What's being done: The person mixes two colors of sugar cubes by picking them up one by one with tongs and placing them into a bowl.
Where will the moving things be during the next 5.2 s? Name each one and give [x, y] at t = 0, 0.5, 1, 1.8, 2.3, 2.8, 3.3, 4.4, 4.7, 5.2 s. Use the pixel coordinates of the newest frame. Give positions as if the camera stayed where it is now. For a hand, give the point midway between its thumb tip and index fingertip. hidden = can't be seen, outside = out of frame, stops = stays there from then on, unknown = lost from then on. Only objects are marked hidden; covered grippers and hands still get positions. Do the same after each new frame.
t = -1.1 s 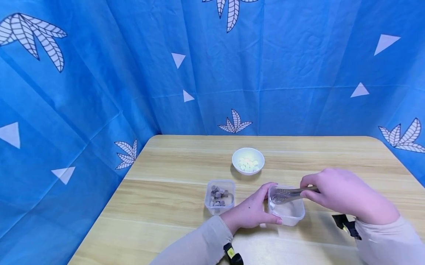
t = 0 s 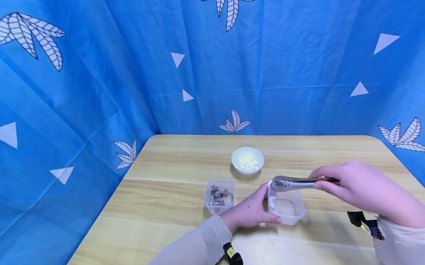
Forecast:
metal tongs: [303, 183] [292, 165] [287, 162] [299, 164] [304, 182] [300, 197] [295, 200] [296, 194] [295, 195] [299, 191]
white sugar cube: [271, 184] [261, 162] [262, 157] hidden hidden hidden hidden hidden hidden hidden
right hand: [310, 184] [295, 168] [290, 165] [303, 167] [309, 182] [303, 197] [296, 199] [300, 194] [297, 197] [305, 192]

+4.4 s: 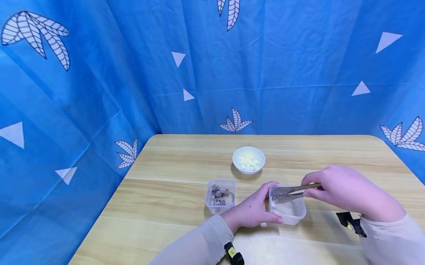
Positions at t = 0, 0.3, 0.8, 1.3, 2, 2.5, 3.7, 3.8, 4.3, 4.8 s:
metal tongs: [297, 192] [296, 194] [301, 189] [300, 167] [287, 162] [298, 167] [297, 198] [295, 197] [299, 193] [299, 169]
white sugar cube: hidden [274, 199] [274, 192] [268, 164] [260, 159] hidden hidden hidden hidden hidden
white sugar cube: [273, 205] [273, 205] [273, 205] [273, 205] [273, 205] [273, 205] [273, 205] [273, 205] [274, 200] [268, 168]
right hand: [301, 193] [299, 195] [306, 190] [306, 171] [290, 166] [302, 170] [298, 197] [297, 198] [303, 192] [306, 172]

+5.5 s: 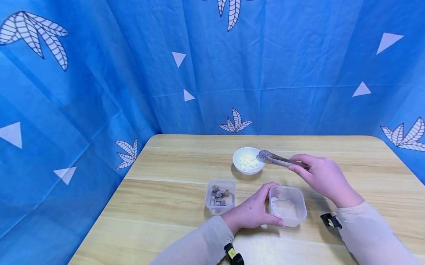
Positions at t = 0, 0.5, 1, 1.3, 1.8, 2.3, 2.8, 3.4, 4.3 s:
metal tongs: [284, 161] [289, 157] [293, 153] [297, 155] [288, 162] [252, 172] [232, 185] [230, 184] [261, 160]
brown sugar cube: hidden hidden hidden hidden hidden hidden hidden [213, 186] [236, 160]
left hand: [280, 203] [280, 201] [277, 196] [265, 193] [224, 177] [207, 180] [211, 193] stops
right hand: [288, 165] [295, 161] [301, 158] [303, 162] [295, 167] [255, 174] [237, 187] [236, 188] [267, 164]

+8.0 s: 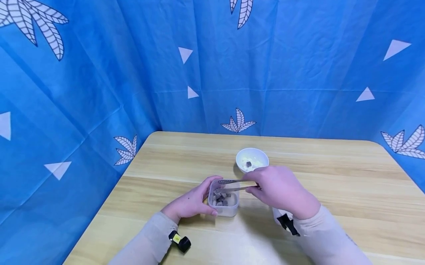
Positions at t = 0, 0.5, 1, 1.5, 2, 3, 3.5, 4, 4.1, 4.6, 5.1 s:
metal tongs: [238, 185] [234, 191] [239, 186] [260, 170] [276, 162] [259, 175] [242, 190] [239, 193] [239, 193] [238, 190] [238, 189]
brown sugar cube: hidden [216, 194] [217, 191] [233, 172] [253, 165] [252, 170] stops
right hand: [242, 187] [241, 193] [247, 186] [265, 172] [281, 164] [263, 177] [246, 193] [244, 197] [243, 197] [240, 195] [241, 192]

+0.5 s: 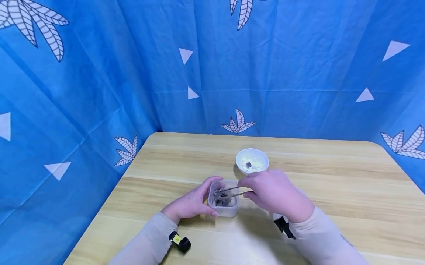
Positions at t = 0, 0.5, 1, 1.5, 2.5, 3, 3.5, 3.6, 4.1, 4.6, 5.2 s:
metal tongs: [234, 191] [239, 187] [260, 171] [276, 163] [259, 176] [242, 191] [239, 194] [239, 194] [238, 191] [238, 190] [267, 170]
brown sugar cube: [216, 194] [217, 192] [233, 173] [253, 166] [252, 170] stops
brown sugar cube: hidden hidden hidden hidden hidden hidden hidden hidden [219, 191] [219, 191] [244, 170]
right hand: [241, 194] [247, 187] [265, 173] [281, 165] [263, 178] [246, 194] [244, 198] [243, 198] [240, 195] [241, 193] [271, 173]

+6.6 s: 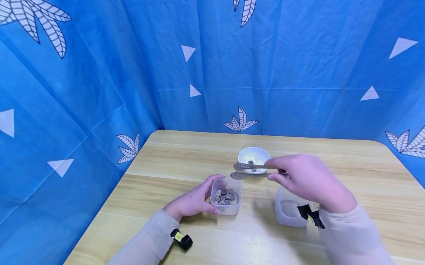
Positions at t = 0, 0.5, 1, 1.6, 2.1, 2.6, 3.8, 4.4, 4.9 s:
metal tongs: [259, 171] [245, 188] [239, 191] [236, 194] [239, 190] [247, 182] [274, 164] [260, 175] [244, 189]
brown sugar cube: hidden hidden hidden [218, 196] [220, 193] [225, 184] [252, 166] [251, 168] [249, 169]
right hand: [264, 173] [250, 188] [242, 192] [239, 196] [242, 193] [250, 183] [279, 167] [264, 176] [249, 190]

